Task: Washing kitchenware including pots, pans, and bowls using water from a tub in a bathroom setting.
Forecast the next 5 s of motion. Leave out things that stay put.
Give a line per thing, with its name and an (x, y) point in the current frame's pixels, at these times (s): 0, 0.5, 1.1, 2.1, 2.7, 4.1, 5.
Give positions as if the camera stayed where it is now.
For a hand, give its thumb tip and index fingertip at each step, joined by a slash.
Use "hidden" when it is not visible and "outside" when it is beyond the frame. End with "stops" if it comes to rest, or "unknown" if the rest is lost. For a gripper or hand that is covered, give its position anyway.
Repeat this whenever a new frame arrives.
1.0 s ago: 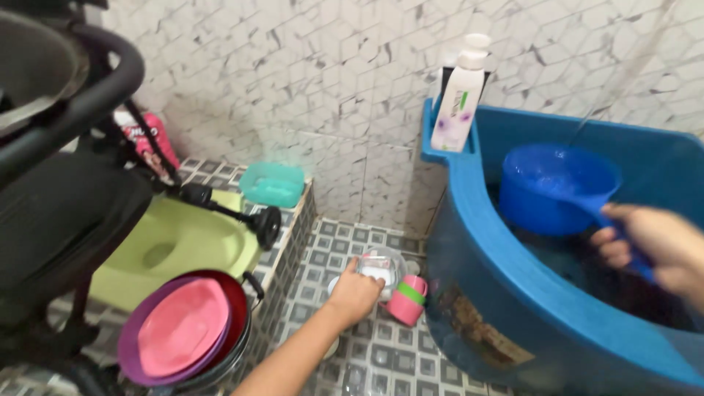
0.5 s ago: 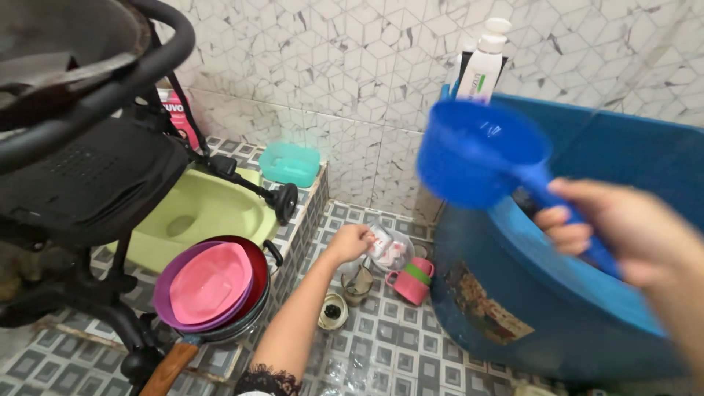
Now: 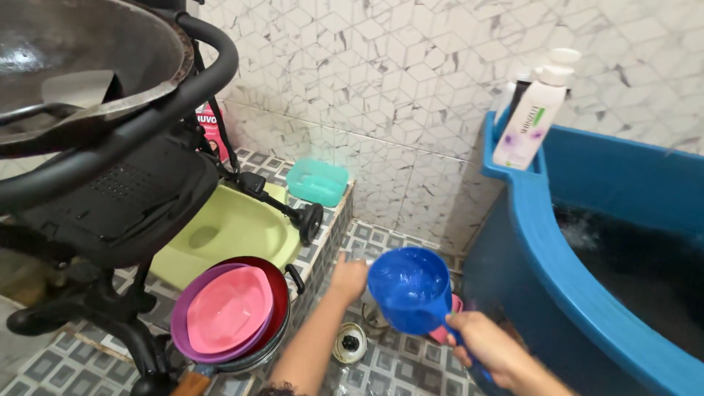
blue water scoop: (410, 289) (416, 285) (415, 266) (440, 267) (415, 246) (393, 265) (402, 367)
clear plastic container: (359, 265) (364, 270) (372, 273) (380, 273) (362, 266) hidden (222, 307)
left hand: (361, 275)/(362, 274) (368, 279)/(368, 279) (374, 261)/(377, 260) (376, 248)/(381, 255) (357, 245)/(362, 252) (241, 291)/(227, 293) (359, 360)/(359, 355)
right hand: (449, 319)/(450, 336) (447, 308)/(450, 326) (451, 295)/(449, 310) (470, 298)/(468, 312) (433, 278)/(431, 290) (430, 310)/(432, 327) outside

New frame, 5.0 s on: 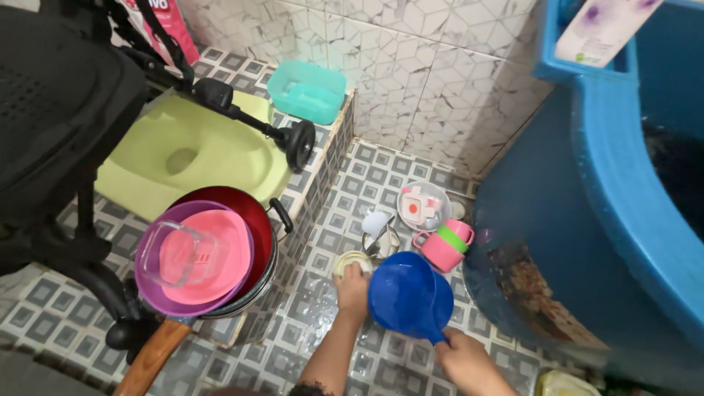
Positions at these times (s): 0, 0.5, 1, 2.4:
blue water scoop: (409, 295) (435, 280) (433, 264) (456, 217)
round cream blender blade base: (352, 266) (384, 292) (380, 273) (381, 251)
left hand: (364, 284)/(364, 280) (386, 295)/(385, 282) (381, 264)/(382, 264) (382, 238)/(377, 227)
right hand: (441, 346)/(440, 350) (462, 331)/(468, 322) (467, 318)/(474, 313) (488, 279)/(483, 293)

